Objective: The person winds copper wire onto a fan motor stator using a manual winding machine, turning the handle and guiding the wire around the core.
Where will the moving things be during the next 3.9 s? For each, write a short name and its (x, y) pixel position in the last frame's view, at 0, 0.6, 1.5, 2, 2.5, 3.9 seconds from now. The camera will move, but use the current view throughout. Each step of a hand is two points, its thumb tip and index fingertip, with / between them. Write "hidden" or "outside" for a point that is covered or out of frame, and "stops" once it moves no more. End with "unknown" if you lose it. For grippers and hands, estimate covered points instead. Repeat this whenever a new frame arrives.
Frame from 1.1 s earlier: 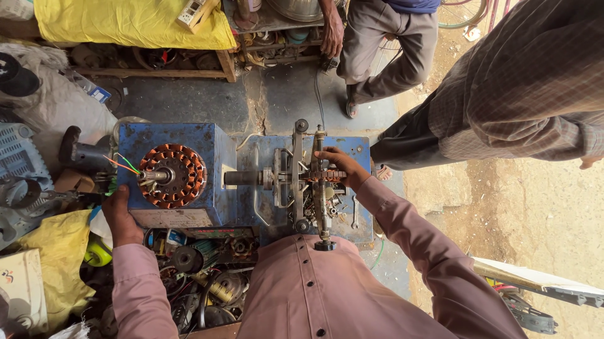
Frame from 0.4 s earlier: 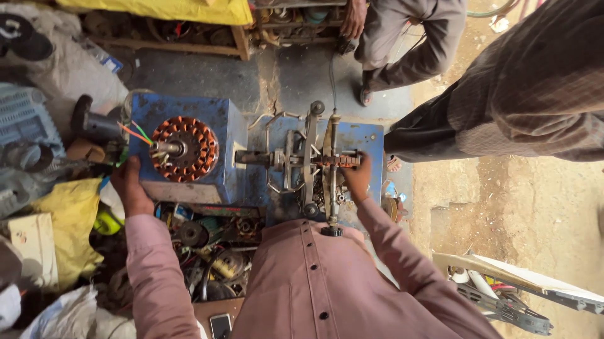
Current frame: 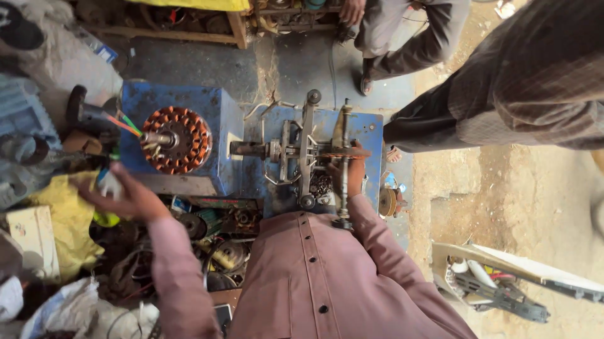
left hand: (119, 165)/(83, 172) (326, 175)/(321, 162) (339, 115)/(343, 108) (336, 110)/(332, 115) (338, 116)/(336, 119) (335, 99)/(335, 103)
right hand: (328, 165)/(348, 144) (361, 155)/(360, 146) (347, 147)/(350, 135) (319, 167)/(320, 150) (293, 202)/(288, 191) (356, 142)/(344, 142)

